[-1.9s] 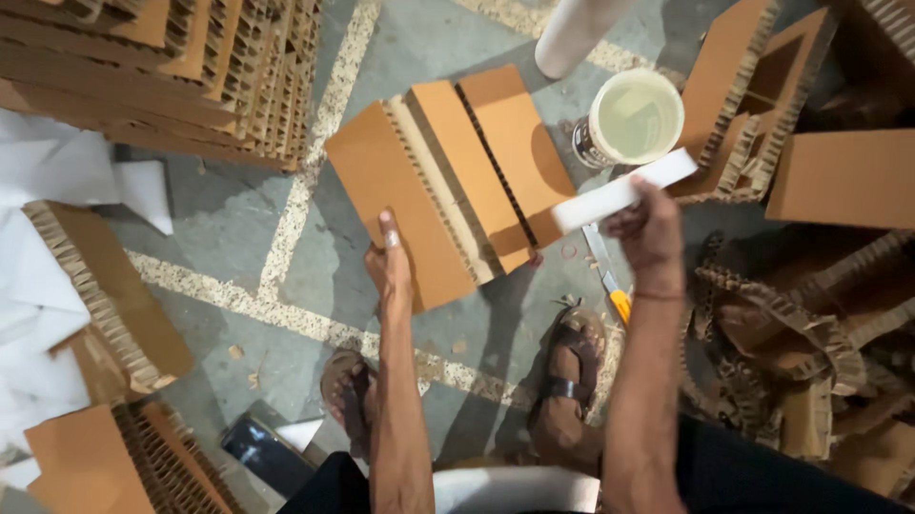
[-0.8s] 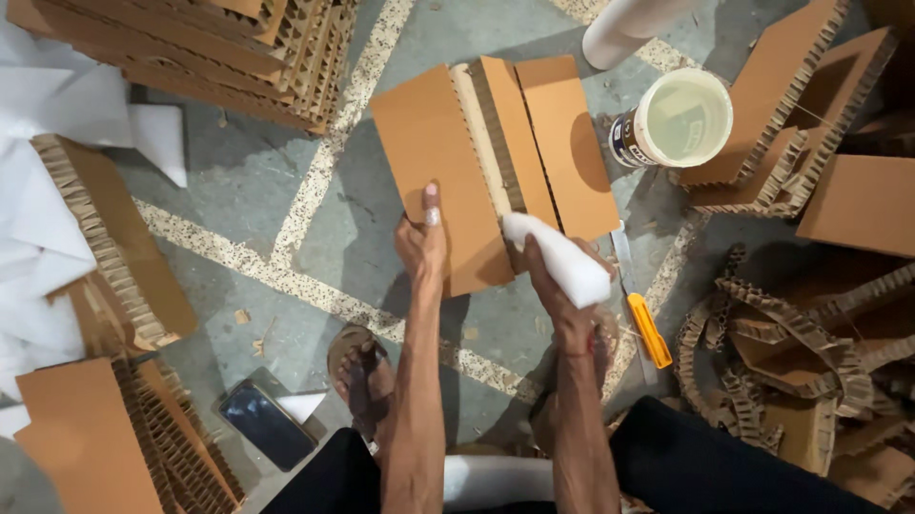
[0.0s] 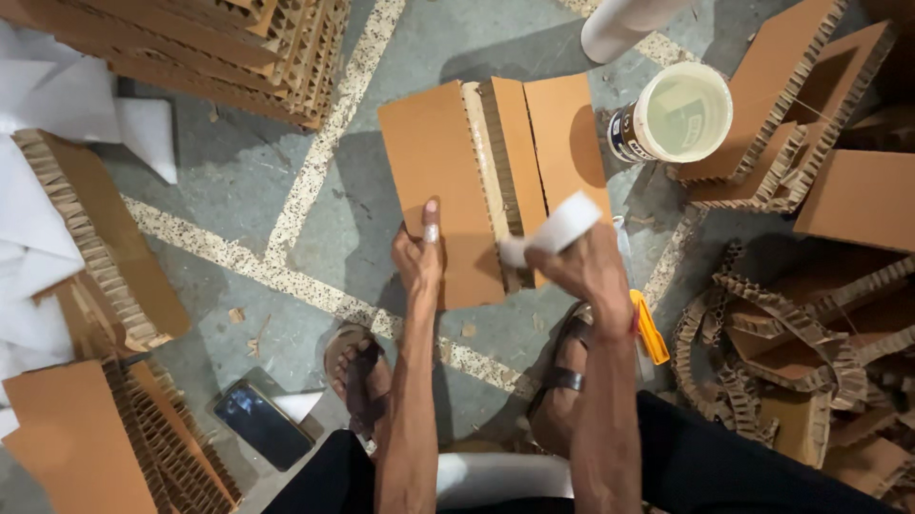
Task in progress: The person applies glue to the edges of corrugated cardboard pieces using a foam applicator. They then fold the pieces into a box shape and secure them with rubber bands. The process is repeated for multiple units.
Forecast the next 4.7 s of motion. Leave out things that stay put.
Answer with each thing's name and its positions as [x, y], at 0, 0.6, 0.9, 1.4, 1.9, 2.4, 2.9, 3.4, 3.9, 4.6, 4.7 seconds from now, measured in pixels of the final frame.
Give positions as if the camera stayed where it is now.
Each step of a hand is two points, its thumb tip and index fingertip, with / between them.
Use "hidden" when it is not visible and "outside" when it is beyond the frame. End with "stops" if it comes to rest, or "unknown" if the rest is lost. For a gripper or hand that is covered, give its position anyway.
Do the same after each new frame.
grooved brown honeycomb cardboard panel: [497, 188] [503, 201] [504, 193] [505, 192] [503, 199] [508, 199] [510, 195] [507, 191] [511, 206] [514, 219] [516, 219]
white foam applicator strip: [552, 233] [544, 92] [547, 206] [557, 173] [770, 108] [763, 78] [734, 134] [596, 215] [575, 244] [582, 159] [574, 194]
left hand: [431, 209]/[435, 216] [435, 215]/[434, 214] [434, 213]/[434, 215] [435, 212]/[434, 217] [432, 216]/[432, 219] [427, 213]/[428, 220] [424, 198]/[409, 212] [422, 179]/[419, 203] [427, 192]/[438, 200] [429, 201]/[438, 204] [433, 200]/[440, 206]
right hand: [535, 246]/[547, 228] [515, 99]/[525, 92] [532, 222]/[542, 207] [538, 188]/[552, 169] [737, 103]/[772, 89] [730, 94]/[755, 75] [726, 137]/[714, 154] [569, 219]/[571, 218] [528, 222]/[541, 215] [532, 158]/[540, 151] [532, 200]/[537, 194]

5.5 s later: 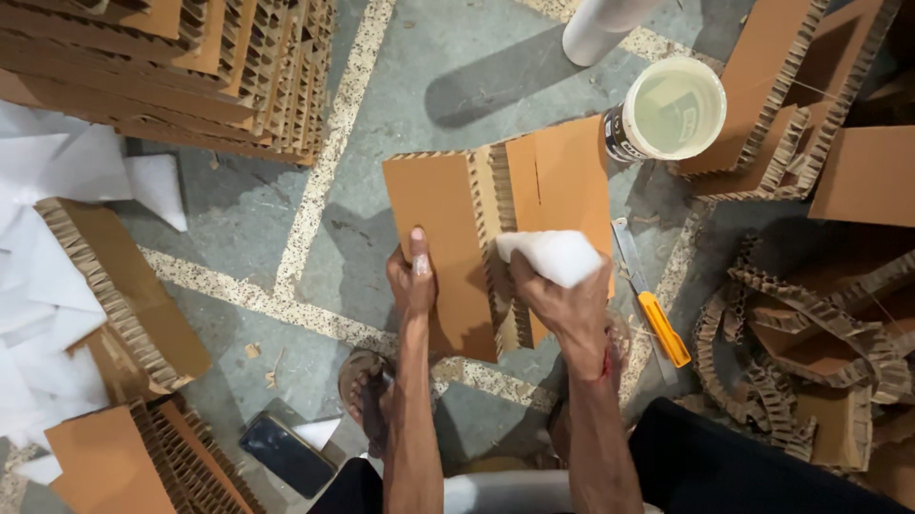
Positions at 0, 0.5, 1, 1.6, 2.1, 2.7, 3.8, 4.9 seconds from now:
grooved brown honeycomb cardboard panel: [503, 236] [510, 250] [522, 255] [515, 259] [481, 223] [461, 204] stops
white foam applicator strip: [550, 254] [543, 192] [591, 214] [595, 205] [576, 292] [570, 298] [554, 301] [521, 261]
left hand: [417, 233]/[433, 234] [436, 240]/[449, 240] [441, 241]/[448, 235] [432, 243]/[444, 244] [397, 207]/[428, 225] [381, 196]/[416, 208] [371, 202]/[404, 199] [381, 198]/[403, 211]
right hand: [518, 246]/[516, 236] [521, 171]/[533, 137] [556, 187]/[566, 176] [538, 201]/[552, 188] [528, 289]/[536, 274] [532, 320]/[536, 302] [526, 337]/[540, 281] [484, 274]/[478, 259]

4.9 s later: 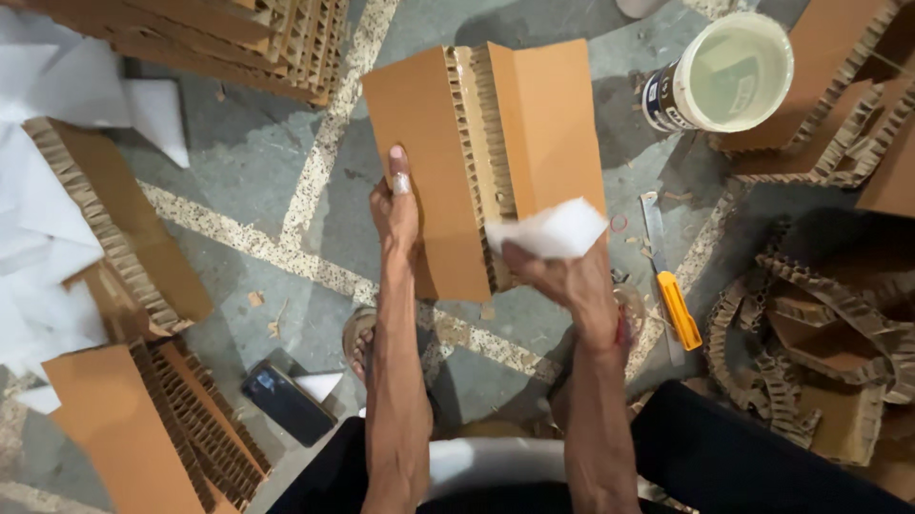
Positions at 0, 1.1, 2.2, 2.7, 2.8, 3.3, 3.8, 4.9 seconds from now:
grooved brown honeycomb cardboard panel: [486, 168] [496, 163] [504, 156] [504, 144] [498, 140] [497, 159] [491, 158] [494, 152]
white foam applicator strip: [548, 231] [753, 44] [748, 149] [615, 236] [609, 241] [594, 158] [595, 66] [610, 111]
left hand: [398, 153]/[419, 169] [434, 180]/[376, 169] [531, 157]/[484, 123] [521, 144]/[467, 114] [518, 142]/[460, 111] [535, 167]/[473, 127] [541, 164]/[475, 135] [543, 173]/[476, 151]
right hand: [506, 243]/[501, 226] [730, 68]/[742, 53] [729, 158]/[718, 159] [586, 228]/[592, 206] [580, 233]/[584, 212] [557, 148]/[565, 140] [547, 64]/[550, 48] [574, 109]/[578, 101]

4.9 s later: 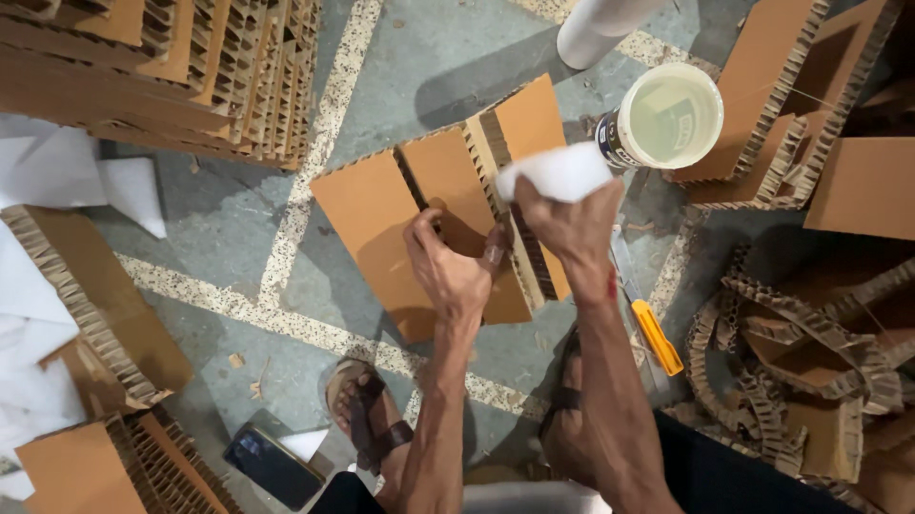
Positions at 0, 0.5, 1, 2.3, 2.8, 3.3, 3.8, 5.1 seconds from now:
grooved brown honeycomb cardboard panel: [455, 211] [454, 220] [452, 218] [449, 222] [446, 219] [437, 209] [439, 208] [416, 188]
white foam applicator strip: [555, 173] [529, 233] [536, 179] [540, 119] [587, 173] [573, 261] [540, 157] [580, 275]
left hand: [503, 228]/[437, 212] [496, 235]/[435, 220] [500, 228]/[435, 212] [494, 237]/[430, 221] [491, 232]/[425, 218] [476, 219]/[411, 207] [482, 223]/[418, 209] [442, 201]/[379, 193]
right hand: [522, 173]/[526, 165] [499, 230]/[506, 221] [503, 170]/[511, 158] [498, 133]/[506, 119] [533, 184]/[542, 174] [547, 288]/[550, 262] [496, 164]/[497, 154] [547, 293]/[559, 280]

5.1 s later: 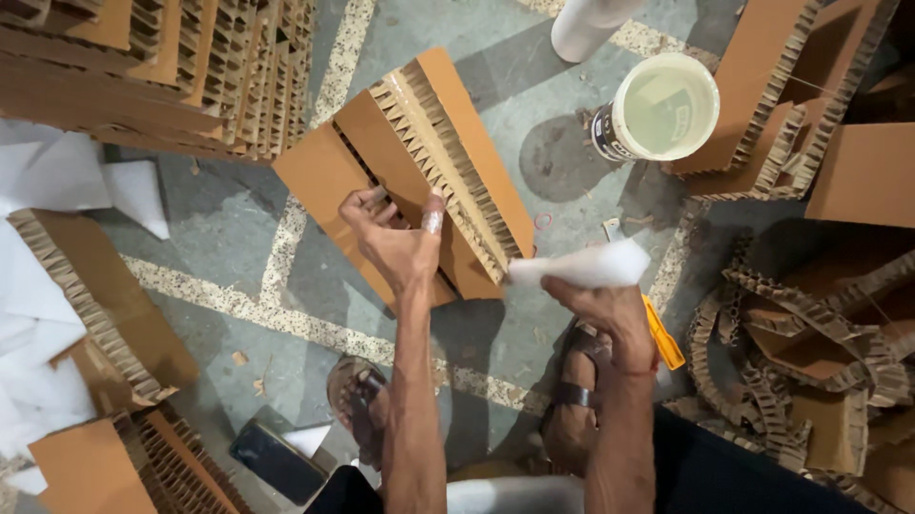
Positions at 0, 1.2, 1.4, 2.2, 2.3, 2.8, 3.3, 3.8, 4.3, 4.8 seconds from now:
grooved brown honeycomb cardboard panel: [410, 183] [416, 180] [417, 180] [416, 177] [417, 179] [415, 171] [424, 171] [429, 173] [424, 172] [416, 190]
white foam applicator strip: [579, 266] [738, 64] [721, 77] [590, 253] [581, 241] [568, 220] [580, 210] [599, 222] [604, 241] [609, 260]
right hand: [545, 285]/[558, 271] [697, 92]/[715, 89] [696, 100]/[704, 97] [556, 261]/[566, 243] [547, 246]/[557, 226] [537, 236]/[548, 216] [549, 230]/[561, 213] [560, 244]/[571, 229] [556, 248]/[570, 229] [569, 279]/[580, 259]

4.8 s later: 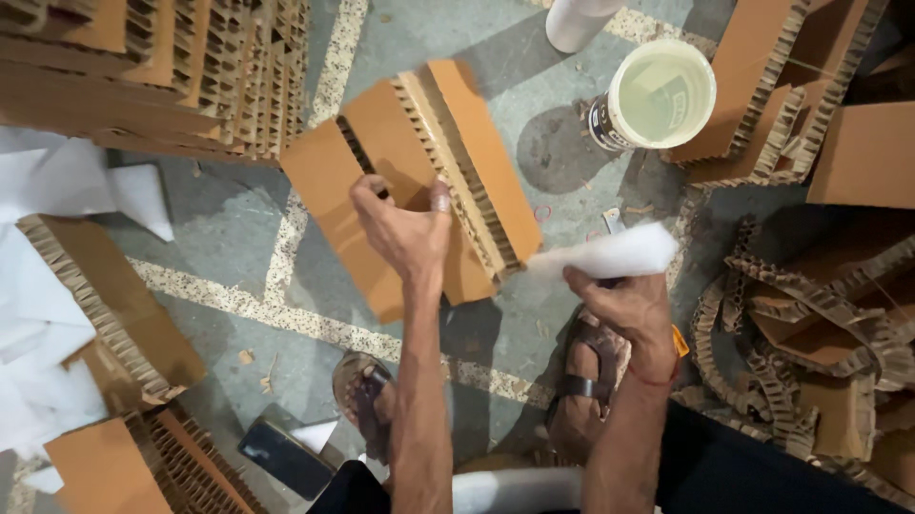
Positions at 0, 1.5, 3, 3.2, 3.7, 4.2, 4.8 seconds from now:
grooved brown honeycomb cardboard panel: [412, 188] [437, 201] stops
white foam applicator strip: [606, 254] [767, 36] [533, 296] [523, 298] [496, 242] [470, 136] [469, 76]
left hand: [440, 186]/[379, 181] [478, 248]/[435, 228] [480, 282]/[465, 235] [483, 283]/[469, 236] [490, 274]/[477, 235] [481, 264]/[469, 233] [479, 283]/[466, 235]
right hand: [567, 275]/[578, 254] [726, 66]/[746, 56] [509, 288]/[521, 281] [500, 291]/[508, 284] [480, 235]/[489, 219] [450, 131]/[469, 123] [445, 80]/[461, 70]

